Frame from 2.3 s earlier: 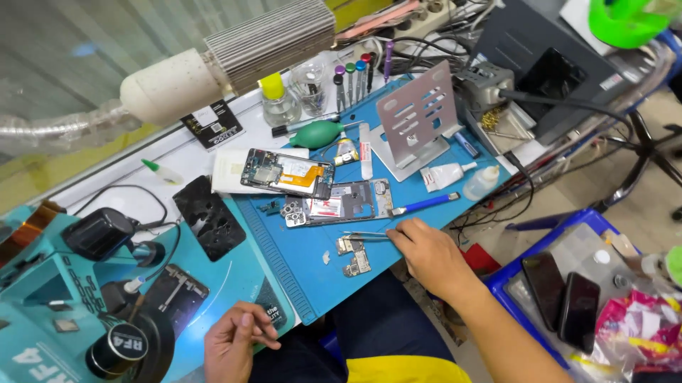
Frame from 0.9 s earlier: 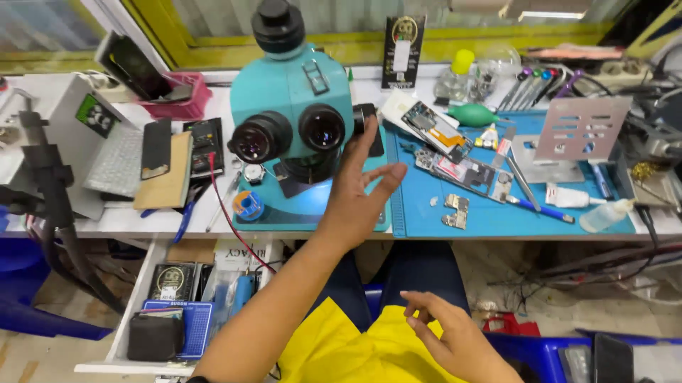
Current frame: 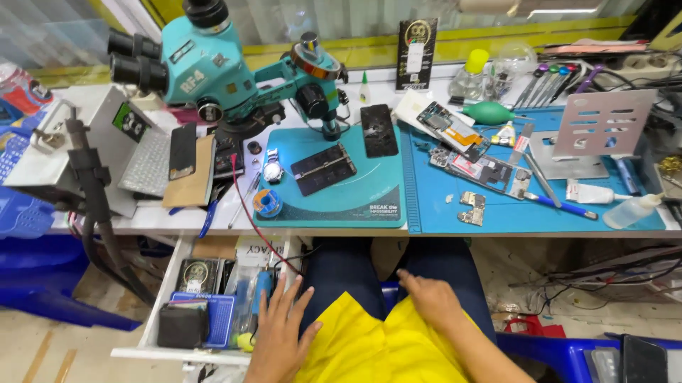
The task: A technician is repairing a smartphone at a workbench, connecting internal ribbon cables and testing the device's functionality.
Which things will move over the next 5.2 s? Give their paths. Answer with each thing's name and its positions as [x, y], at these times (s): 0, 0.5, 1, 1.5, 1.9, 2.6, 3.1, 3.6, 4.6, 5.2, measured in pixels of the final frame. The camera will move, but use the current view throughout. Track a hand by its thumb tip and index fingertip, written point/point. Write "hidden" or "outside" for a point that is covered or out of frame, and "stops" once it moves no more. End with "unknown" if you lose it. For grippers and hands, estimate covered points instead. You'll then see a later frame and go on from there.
white drawer: [213, 300] [207, 282] [214, 255] [221, 260] [225, 264] stops
left hand: [319, 320]/[314, 289] [312, 299]/[287, 263] [295, 263]/[282, 246] [399, 254]/[435, 275] [471, 232]/[470, 203] [472, 196]/[464, 179] [431, 228]/[433, 212] [428, 226]/[427, 212] [432, 230]/[433, 219] [429, 230]/[428, 221]
right hand: [408, 291]/[399, 271] [398, 284]/[399, 272] [407, 280]/[420, 294] [391, 291]/[385, 261] [510, 315]/[508, 299] [511, 327]/[508, 311] [461, 201]/[460, 198] [449, 212]/[447, 215] [646, 363]/[678, 346] outside

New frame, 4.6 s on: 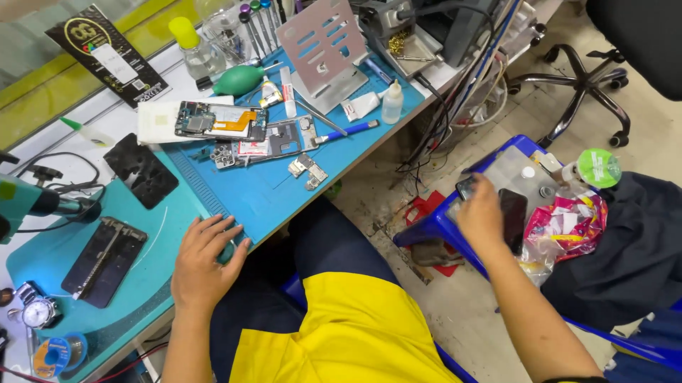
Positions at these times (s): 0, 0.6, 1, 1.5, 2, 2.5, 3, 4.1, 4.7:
black Oppo smartphone: [513, 218] [527, 208] [393, 197] [172, 248] [173, 256] [176, 257] [167, 262] [168, 258] [171, 256]
orange-lined phone case: [513, 218] [527, 208] [393, 197] [172, 248] [173, 256] [176, 257] [167, 262] [168, 258] [171, 256]
left hand: [248, 238]/[242, 228] [241, 245]/[236, 235] [221, 238]/[227, 232] [149, 266]/[178, 216] [148, 263]/[177, 217] [158, 259]/[175, 220] stops
right hand: [468, 203]/[475, 177] [507, 216]/[557, 202] [392, 203]/[432, 148] [207, 260]/[216, 188] [236, 240]/[226, 194] [223, 254]/[198, 217] [242, 247]/[212, 217] [248, 231]/[210, 209] [238, 258]/[221, 203]

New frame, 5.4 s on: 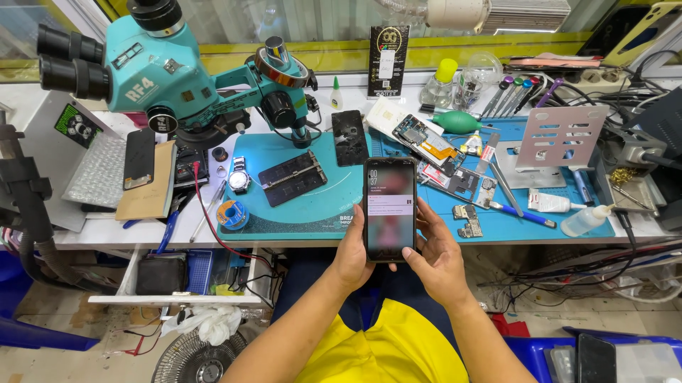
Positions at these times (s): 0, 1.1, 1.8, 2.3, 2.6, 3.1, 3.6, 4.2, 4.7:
black Oppo smartphone: [390, 210] [393, 209] [390, 210] [390, 197] [385, 188] [388, 176] stops
orange-lined phone case: [390, 210] [393, 209] [390, 210] [390, 197] [385, 188] [388, 176] stops
left hand: [360, 207]/[386, 190] [363, 197]/[411, 216] [360, 197]/[408, 217] [365, 181]/[405, 203] [363, 176]/[399, 194] [363, 160]/[397, 182] stops
right hand: [404, 250]/[420, 201] [404, 244]/[420, 199] [396, 251]/[417, 200] [399, 230]/[415, 189] [397, 215]/[410, 178] [401, 202]/[414, 166] [398, 198]/[409, 165] stops

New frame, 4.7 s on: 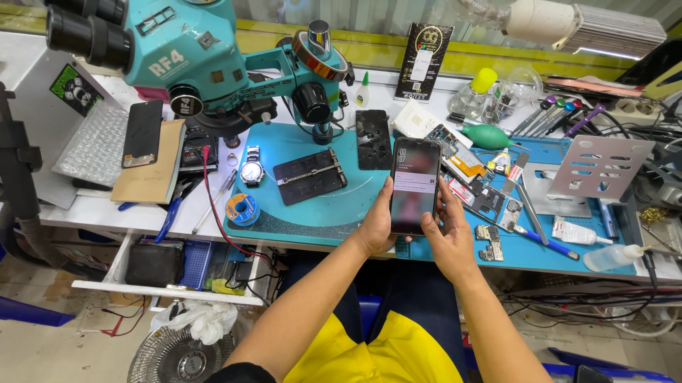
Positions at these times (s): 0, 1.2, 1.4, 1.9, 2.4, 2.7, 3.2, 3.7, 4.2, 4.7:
black Oppo smartphone: [415, 187] [417, 186] [418, 185] [423, 190] [441, 242] [443, 246] [442, 251] [433, 261] [433, 256] [386, 203]
orange-lined phone case: [415, 187] [417, 186] [418, 185] [424, 190] [443, 242] [447, 249] [450, 256] [444, 264] [447, 260] [424, 247]
left hand: [393, 168]/[428, 196] [396, 166]/[433, 193] [396, 166]/[434, 193] [402, 176]/[434, 192] [445, 238]/[439, 225] [455, 235]/[443, 217] [473, 294]/[458, 228] [457, 301]/[451, 238] [458, 293]/[461, 231] [380, 143]/[376, 154]
right hand: [427, 213]/[443, 178] [426, 211]/[443, 177] [426, 211]/[444, 177] [447, 206]/[455, 180] [482, 229]/[487, 251] [471, 226]/[463, 261] [472, 232]/[450, 259] [460, 243]/[436, 262] [461, 239]/[435, 250] [471, 234]/[453, 241]

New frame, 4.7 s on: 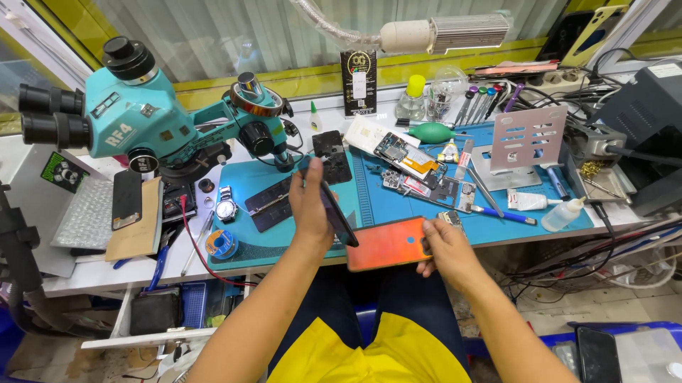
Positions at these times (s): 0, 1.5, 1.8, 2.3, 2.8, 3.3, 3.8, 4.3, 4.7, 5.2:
black Oppo smartphone: [335, 211] [353, 195] [353, 198] [351, 204] [349, 207] [353, 203] [354, 198] [348, 199] [359, 195] [366, 199]
orange-lined phone case: [389, 244] [515, 125] [515, 125] [515, 125] [519, 126] [510, 124] stops
left hand: [314, 160]/[319, 170] [330, 171]/[348, 170] [329, 168]/[359, 158] [332, 181]/[360, 161] [330, 180]/[359, 166] [316, 180]/[369, 165] [335, 176]/[364, 167] [323, 166]/[365, 170] [357, 184]/[348, 168] [380, 205]/[359, 166]
right hand: [427, 223]/[416, 233] [533, 146]/[527, 140] [420, 231]/[413, 221] [436, 190]/[436, 190] [517, 161]/[514, 146] [348, 259]/[345, 219] [349, 225]/[346, 195] [337, 202]/[347, 167] [377, 220]/[374, 212] [382, 221]/[379, 216]

